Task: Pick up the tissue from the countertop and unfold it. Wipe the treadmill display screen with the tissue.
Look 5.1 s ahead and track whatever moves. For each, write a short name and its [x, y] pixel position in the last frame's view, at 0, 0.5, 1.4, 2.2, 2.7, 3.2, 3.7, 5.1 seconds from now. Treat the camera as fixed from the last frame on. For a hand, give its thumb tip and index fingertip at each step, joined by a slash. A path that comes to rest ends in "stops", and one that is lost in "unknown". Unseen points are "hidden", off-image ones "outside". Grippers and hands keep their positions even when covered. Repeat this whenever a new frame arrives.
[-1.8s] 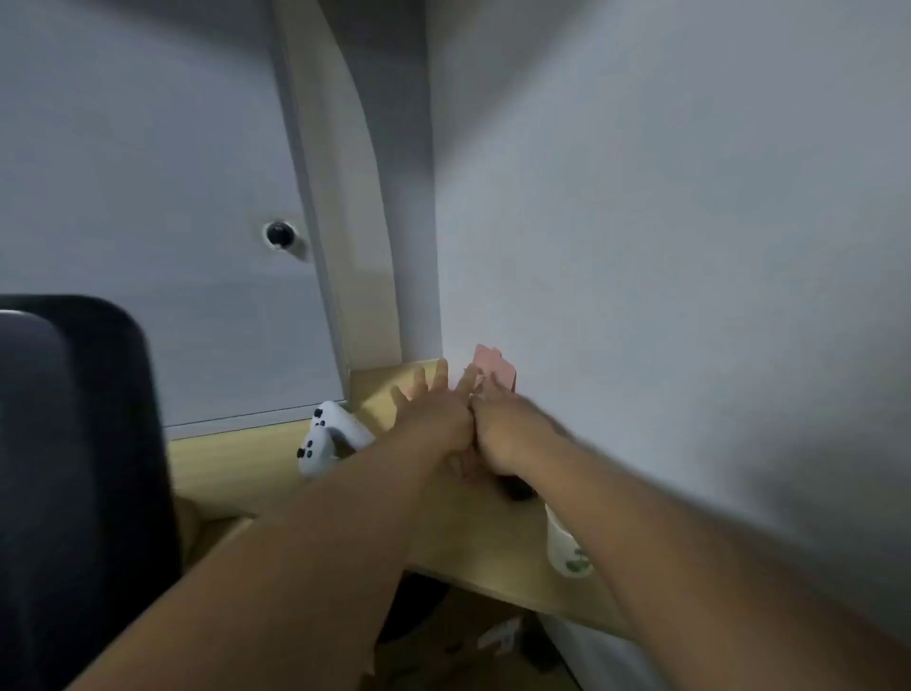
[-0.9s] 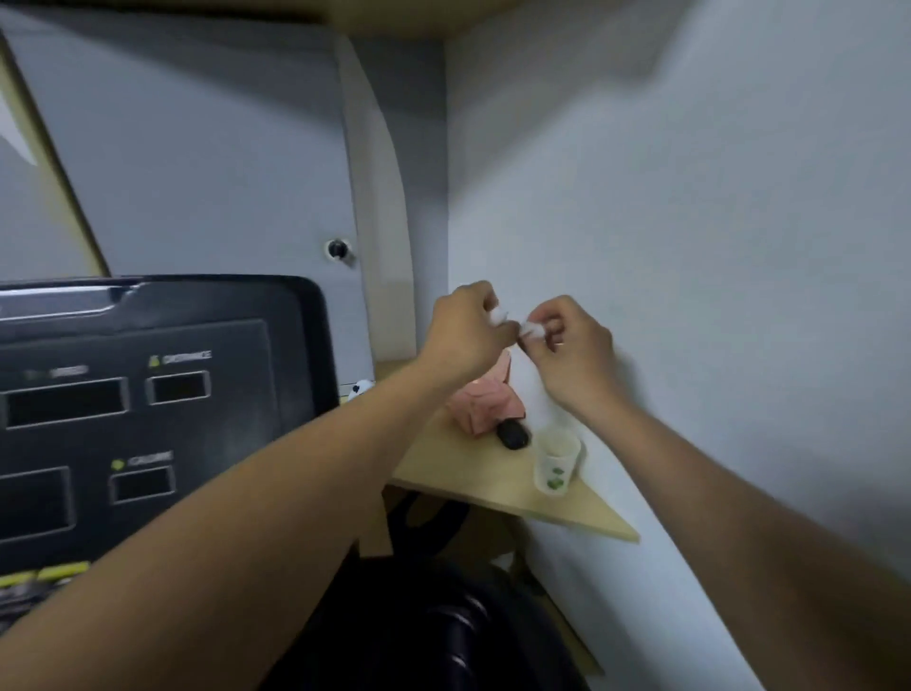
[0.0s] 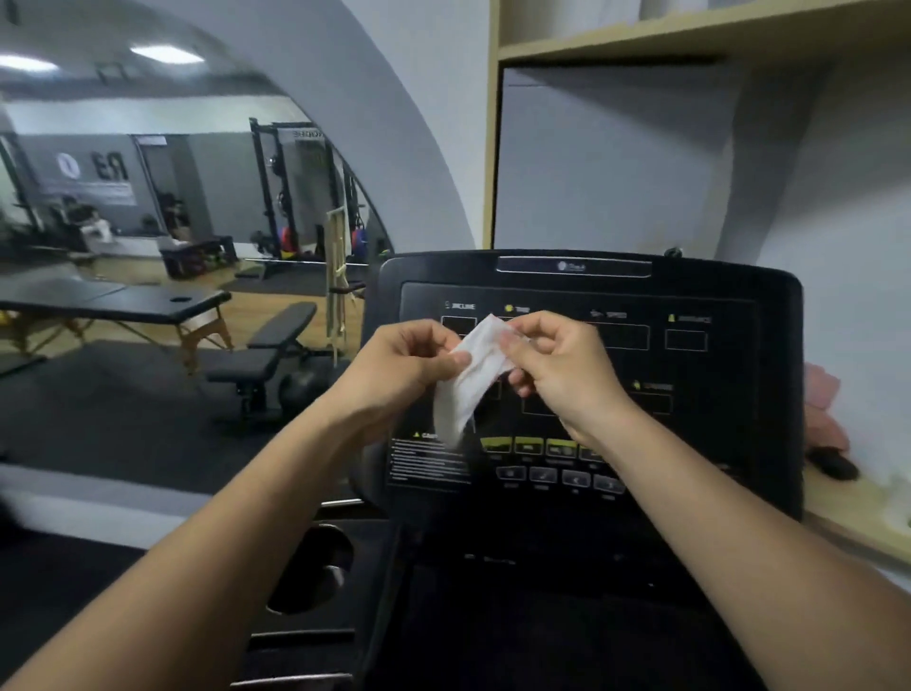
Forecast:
white tissue: [471, 376] [397, 384] [445, 414] [443, 331] [447, 307] [451, 284] [458, 323] [458, 290]
left hand: [463, 362]/[462, 364] [390, 336]/[406, 355] [422, 372]/[424, 376] [424, 351]/[429, 315] [435, 335]/[425, 283] [435, 304]/[426, 256] [445, 348]/[440, 296] [442, 310]/[440, 263]
right hand: [502, 336]/[498, 336] [422, 344]/[439, 350] [485, 317]/[480, 321] [457, 355]/[445, 308] [440, 323]/[446, 271] [448, 302]/[453, 250] [456, 343]/[459, 287] [455, 309]/[462, 259]

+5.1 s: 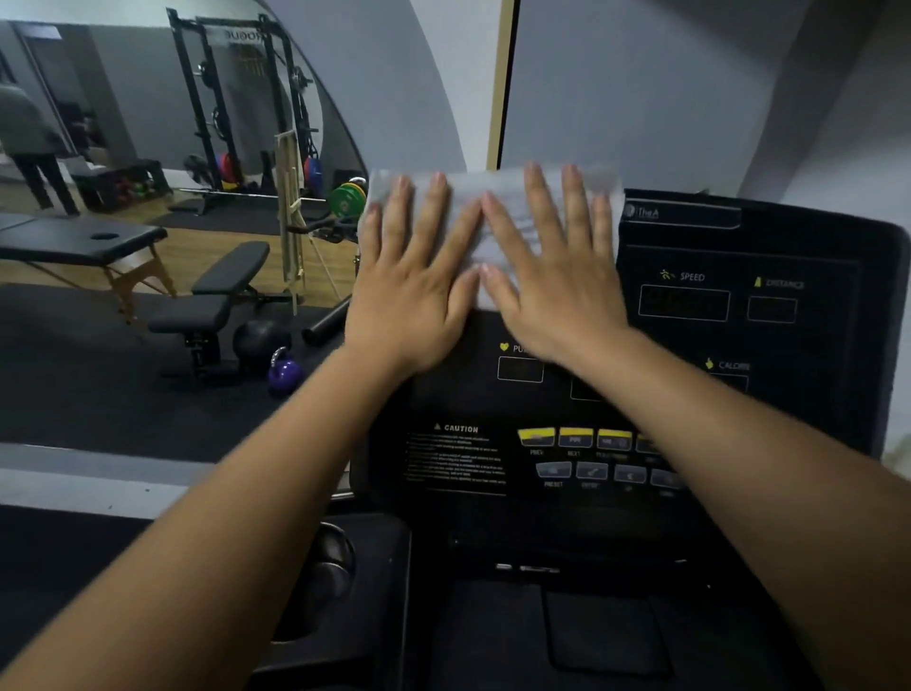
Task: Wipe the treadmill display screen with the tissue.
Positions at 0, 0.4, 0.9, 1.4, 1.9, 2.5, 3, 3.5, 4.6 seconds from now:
white tissue: [490, 239] [507, 420] [564, 359] [636, 255] [730, 264] [801, 290] [796, 387] [736, 467] [462, 446]
left hand: [470, 267]/[465, 202] [492, 456]/[487, 389] [546, 394]/[547, 326] [618, 289]/[615, 216] [712, 293]/[712, 221] [780, 328]/[790, 258] [785, 424]/[788, 352] [710, 499]/[735, 436] [442, 483]/[411, 415]
right hand: [487, 266]/[495, 197] [508, 457]/[513, 383] [563, 393]/[577, 321] [630, 291]/[654, 217] [727, 301]/[755, 229] [791, 323]/[823, 255] [797, 428]/[821, 361] [755, 525]/[744, 457] [480, 490]/[452, 434]

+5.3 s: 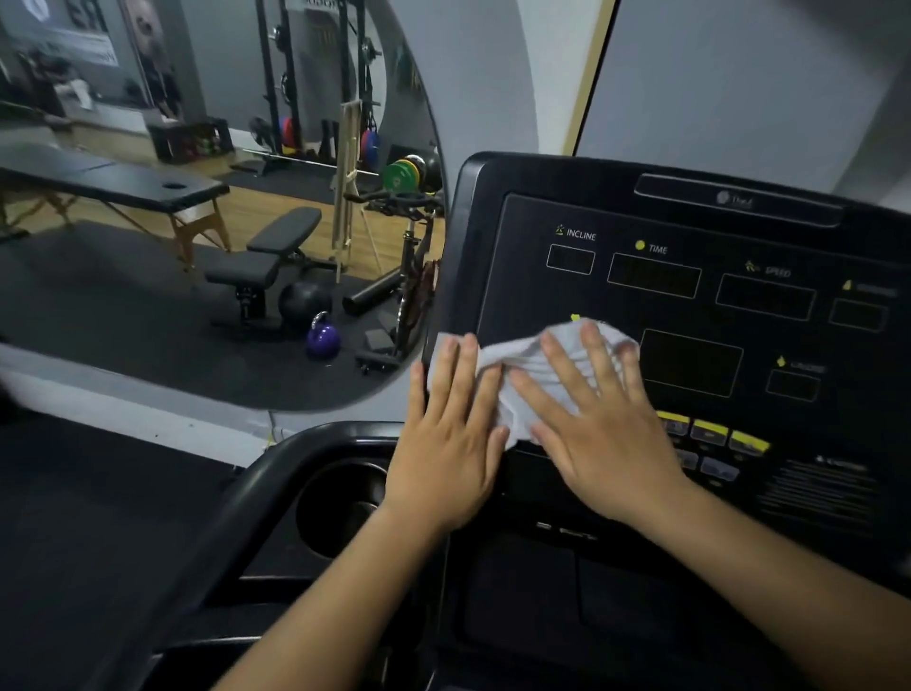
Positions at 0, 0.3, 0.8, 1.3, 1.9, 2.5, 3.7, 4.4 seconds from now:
white tissue: [520, 388] [544, 239] [571, 259] [554, 308] [541, 328] [572, 223] [558, 308] [539, 382]
left hand: [500, 425]/[492, 359] [522, 276]/[504, 194] [543, 312]/[537, 232] [523, 363]/[522, 287] [512, 381]/[512, 288] [562, 245]/[568, 168] [556, 337]/[554, 260] [530, 407]/[532, 334]
right hand: [537, 421]/[522, 361] [551, 283]/[546, 219] [587, 312]/[588, 242] [579, 348]/[575, 285] [564, 382]/[558, 316] [572, 262]/[583, 199] [565, 328]/[580, 258] [551, 404]/[563, 340]

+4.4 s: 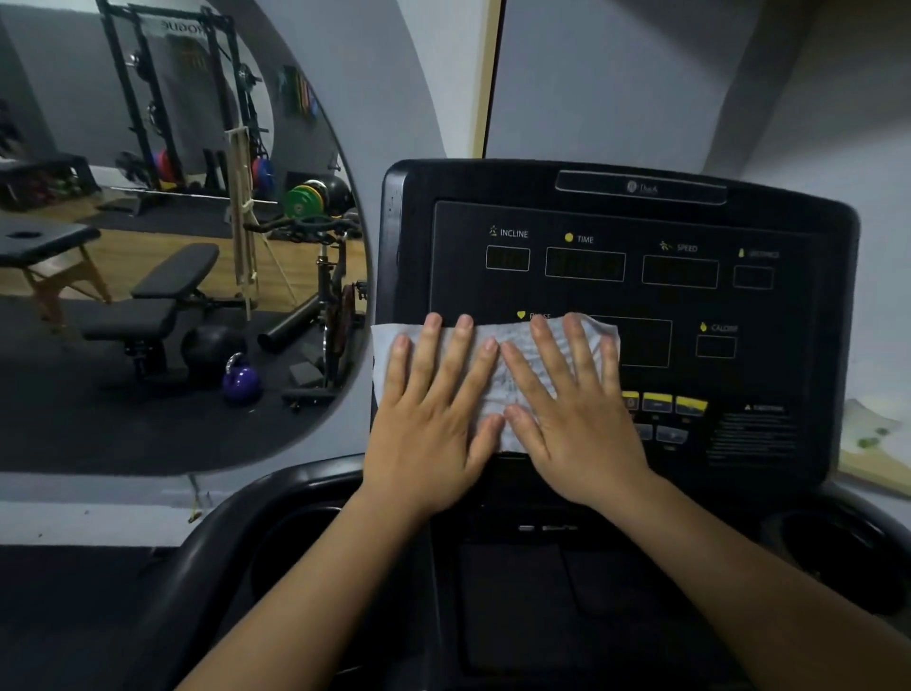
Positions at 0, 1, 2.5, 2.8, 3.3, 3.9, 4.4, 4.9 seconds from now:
white tissue: [497, 385] [514, 223] [571, 429] [594, 249] [636, 314] [688, 358] [723, 408] [767, 301]
left hand: [492, 411]/[483, 337] [523, 249]/[512, 168] [566, 455]/[545, 384] [584, 269]/[572, 200] [636, 338]/[629, 262] [685, 391]/[680, 315] [720, 440]/[721, 368] [768, 325]/[771, 261]
right hand: [512, 405]/[513, 339] [525, 245]/[532, 173] [592, 462]/[577, 387] [605, 290]/[610, 216] [649, 345]/[644, 277] [698, 393]/[692, 323] [730, 440]/[740, 370] [772, 332]/[788, 273]

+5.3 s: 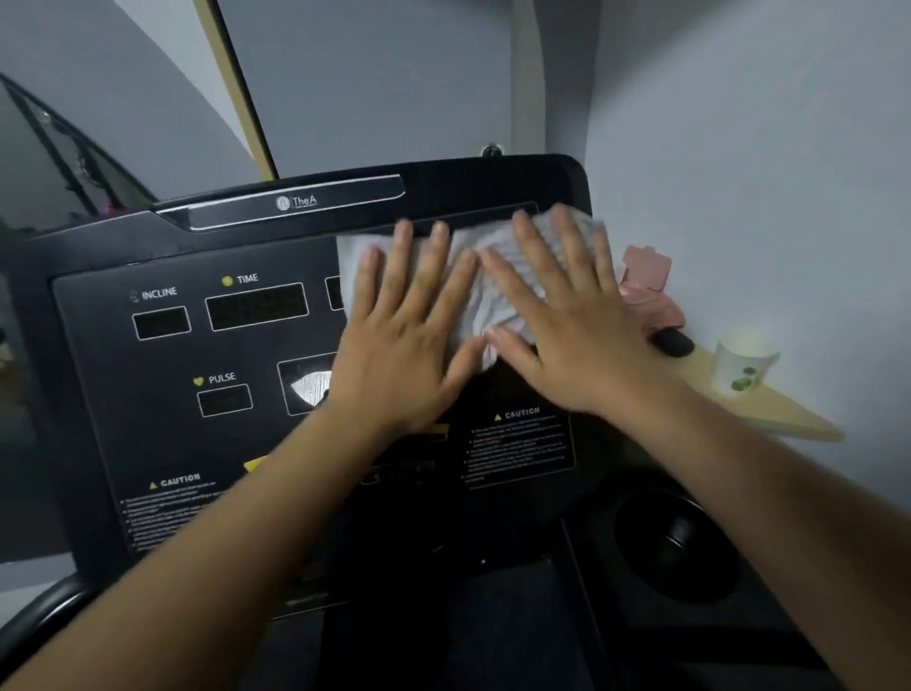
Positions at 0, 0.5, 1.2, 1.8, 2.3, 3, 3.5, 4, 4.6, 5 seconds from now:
white tissue: [478, 292] [425, 422] [317, 423] [225, 487] [167, 447] [195, 450] [267, 466] [243, 431] [261, 345] [258, 295]
left hand: [478, 333]/[459, 248] [412, 470]/[407, 391] [302, 471]/[292, 394] [221, 526]/[197, 448] [172, 485]/[138, 415] [195, 484]/[160, 410] [241, 543]/[248, 486] [231, 421]/[245, 390] [245, 404]/[242, 330] [265, 346]/[233, 252]
right hand: [491, 328]/[492, 245] [446, 457]/[438, 380] [342, 449]/[326, 372] [266, 523]/[228, 450] [198, 486]/[166, 407] [237, 485]/[205, 413] [323, 508]/[300, 437] [261, 480]/[238, 455] [286, 401]/[277, 317] [290, 341]/[274, 262]

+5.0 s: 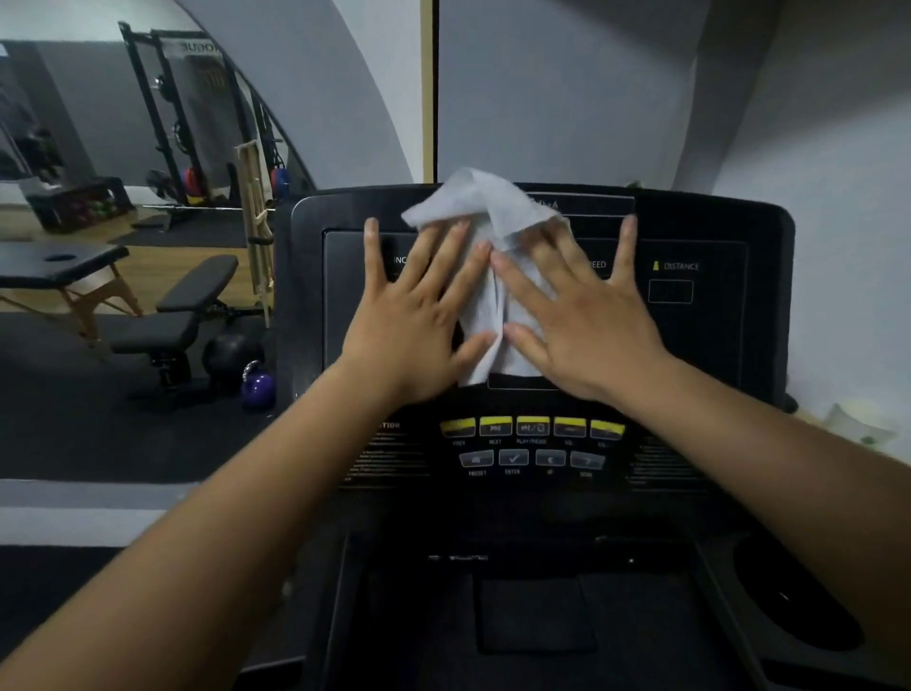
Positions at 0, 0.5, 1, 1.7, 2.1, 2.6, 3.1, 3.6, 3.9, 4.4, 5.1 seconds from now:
white tissue: [488, 278] [501, 339] [514, 337] [517, 369] [538, 378] [534, 259] [437, 274] [355, 379] [340, 391] [338, 358] [456, 452]
left hand: [490, 323]/[475, 237] [496, 388]/[477, 314] [501, 401]/[485, 303] [484, 308]/[483, 329] [489, 404]/[513, 350] [530, 296]/[520, 214] [438, 320]/[414, 237] [368, 435]/[322, 362] [358, 442]/[313, 371] [349, 413]/[311, 339] [482, 556]/[465, 466]
right hand: [507, 323]/[502, 252] [522, 364]/[517, 306] [538, 377]/[546, 288] [584, 318]/[574, 323] [590, 315]/[581, 290] [544, 296]/[559, 218] [441, 309]/[446, 227] [366, 425]/[352, 344] [354, 431]/[327, 348] [354, 384]/[336, 309] [476, 501]/[462, 419]

